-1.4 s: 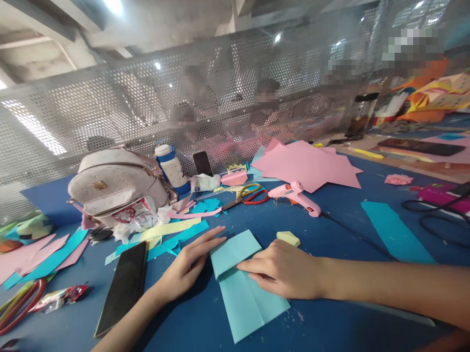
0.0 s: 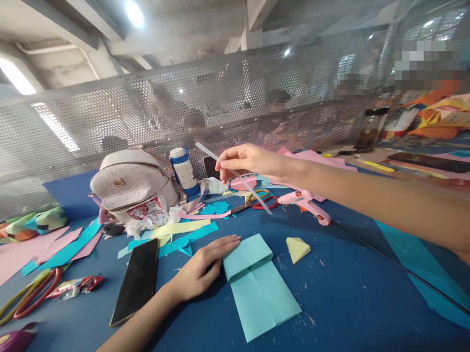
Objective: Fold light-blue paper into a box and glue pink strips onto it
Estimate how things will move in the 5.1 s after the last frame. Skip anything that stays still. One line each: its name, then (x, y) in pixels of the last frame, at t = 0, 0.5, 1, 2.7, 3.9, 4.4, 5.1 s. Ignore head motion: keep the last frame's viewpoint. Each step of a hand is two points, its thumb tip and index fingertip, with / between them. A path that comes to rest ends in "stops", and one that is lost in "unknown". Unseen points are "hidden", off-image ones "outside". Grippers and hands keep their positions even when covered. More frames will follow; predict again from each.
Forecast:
translucent hot glue stick: (234, 177) (212, 165) (204, 214) (201, 202) (200, 201) (203, 202) (200, 212)
pink hot glue gun: (304, 202) (304, 202) (304, 202) (304, 202) (304, 202) (293, 200) (310, 198)
left hand: (223, 259)/(243, 243) (218, 247)/(230, 228) (199, 222)/(216, 229) (195, 223)/(208, 225) (197, 223)/(209, 225) (200, 225)/(211, 227) (205, 223)/(209, 223)
right hand: (220, 166)/(217, 169) (203, 163)/(200, 161) (198, 171)/(198, 180) (247, 202)/(245, 197) (315, 179)/(333, 197) (300, 212)/(318, 216) (313, 194)/(314, 197)

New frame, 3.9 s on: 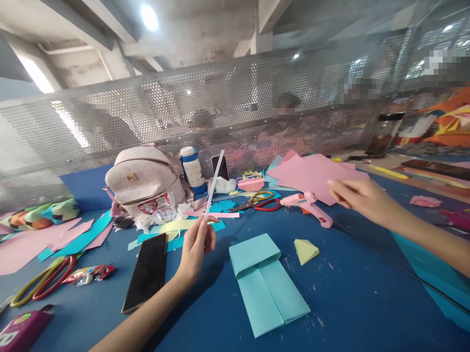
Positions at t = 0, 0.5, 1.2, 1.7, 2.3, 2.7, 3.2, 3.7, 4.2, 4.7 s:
translucent hot glue stick: (210, 198) (214, 200) (210, 210) (210, 211) (210, 209) (221, 211) (217, 215) (226, 222) (227, 220) (227, 212)
scissors with red and yellow handles: (256, 203) (256, 203) (256, 203) (262, 197) (268, 190) (266, 219) (266, 220) (265, 223) (267, 220) (267, 219)
pink hot glue gun: (307, 204) (303, 202) (323, 200) (333, 198) stops
left hand: (208, 220)/(219, 223) (211, 222)/(221, 225) (216, 220)/(219, 220) (211, 220)/(216, 213) (212, 220)/(213, 213) (219, 222)/(221, 219) (217, 221)/(219, 219) (225, 227)/(229, 226) (220, 223)/(230, 225) (221, 222)/(230, 222)
right hand: (327, 182)/(345, 201) (309, 214)/(328, 219) (324, 197)/(325, 200) unknown

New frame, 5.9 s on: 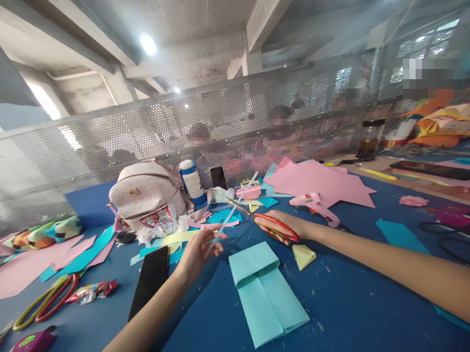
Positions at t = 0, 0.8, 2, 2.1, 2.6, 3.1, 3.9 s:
translucent hot glue stick: (230, 216) (234, 212) (235, 216) (235, 216) (233, 217) (223, 232) (220, 227)
scissors with red and yellow handles: (262, 219) (261, 222) (265, 228) (265, 228) (264, 228) (266, 229) (257, 216)
left hand: (210, 226)/(222, 227) (217, 238)/(223, 228) (224, 241)/(229, 230) (224, 241)/(229, 230) (223, 241)/(228, 230) (223, 240)/(228, 230) (221, 237)/(224, 228)
right hand: (254, 219)/(268, 232) (254, 227)/(264, 227) (252, 228)/(273, 233) (253, 228)/(273, 234) (252, 227)/(273, 235) (252, 227)/(272, 233) (256, 223)/(264, 222)

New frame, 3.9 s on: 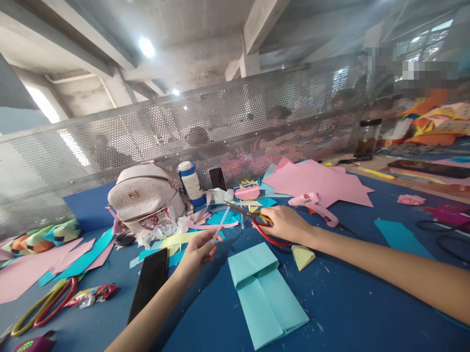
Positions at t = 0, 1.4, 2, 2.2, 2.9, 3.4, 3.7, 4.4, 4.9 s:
translucent hot glue stick: (219, 229) (243, 237) (335, 190) (338, 191) (340, 195) (337, 193) (338, 193) (337, 191) (342, 186)
pink hot glue gun: (313, 204) (313, 204) (313, 204) (313, 204) (313, 204) (313, 204) (313, 204) (314, 199) (301, 194)
left hand: (220, 239)/(223, 229) (239, 254)/(241, 250) (229, 256)/(240, 248) (229, 260)/(242, 253) (232, 260)/(245, 255) (258, 266)/(278, 262) (327, 221)/(319, 212) (316, 198)/(312, 200) (324, 198)/(319, 197)
right hand: (255, 224)/(263, 223) (235, 243)/(225, 248) (341, 187)/(337, 190) (349, 185)/(350, 189) (347, 194)/(350, 194) (351, 190)/(350, 193) (348, 187)/(346, 192) (343, 188)/(344, 194) (363, 180)/(353, 185)

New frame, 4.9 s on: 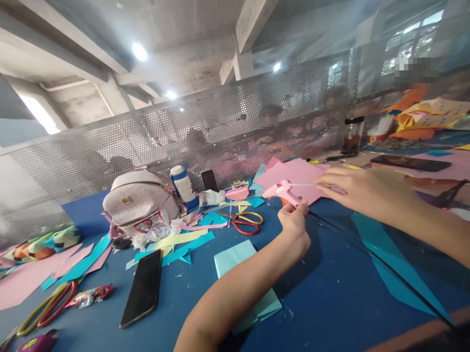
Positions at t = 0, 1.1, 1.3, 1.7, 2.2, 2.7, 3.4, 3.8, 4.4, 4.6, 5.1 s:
translucent hot glue stick: (312, 185) (315, 194) (315, 192) (314, 191) (312, 189) (303, 178) (320, 178) (319, 174) (317, 183) stops
pink hot glue gun: (283, 193) (275, 189) (274, 189) (276, 189) (276, 189) (274, 191) (283, 192) (288, 193) (289, 200) stops
left hand: (302, 196)/(299, 195) (292, 204)/(292, 204) (289, 205)/(288, 200) (290, 207)/(290, 200) (290, 206)/(291, 203) (292, 195)/(288, 195) unknown
right hand: (327, 179)/(322, 184) (330, 190)/(321, 193) (327, 187)/(317, 193) (323, 185)/(317, 188) (322, 183)/(314, 188) (311, 181)/(309, 155) (293, 200)/(291, 194) (288, 199)/(291, 202) (306, 220)/(307, 217) (289, 246)/(274, 239) (257, 244)/(243, 239)

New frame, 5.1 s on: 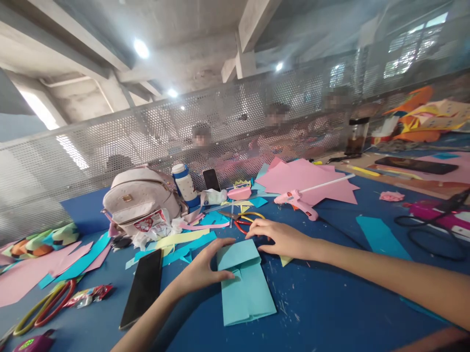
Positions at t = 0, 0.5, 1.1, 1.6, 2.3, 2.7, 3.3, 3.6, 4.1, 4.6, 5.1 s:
light-blue folded paper box: (245, 280) (232, 259) (243, 267) (256, 265) (253, 258) (240, 238) (243, 258) (242, 260) (243, 263) (233, 251) (237, 253)
translucent hot glue stick: (326, 184) (326, 184) (326, 184) (326, 184) (326, 184) (326, 184) (326, 184) (326, 184) (326, 184) (326, 184) (318, 176)
left hand: (234, 270)/(236, 241) (225, 246)/(230, 243) (228, 252)/(235, 245) (223, 271)/(231, 235) (229, 281)/(229, 227) (234, 266)/(204, 224) (229, 252)/(234, 248) (231, 255)/(233, 264) (237, 265)/(233, 272) (228, 254)/(225, 261) (226, 257)/(221, 270)
right hand: (261, 245)/(246, 240) (259, 249)/(247, 249) (258, 248)/(254, 253) (259, 245)/(255, 249) (256, 250)/(246, 237) (267, 230)/(249, 226) (259, 238)/(253, 244) (260, 245)/(251, 242) (251, 249)/(256, 250) unknown

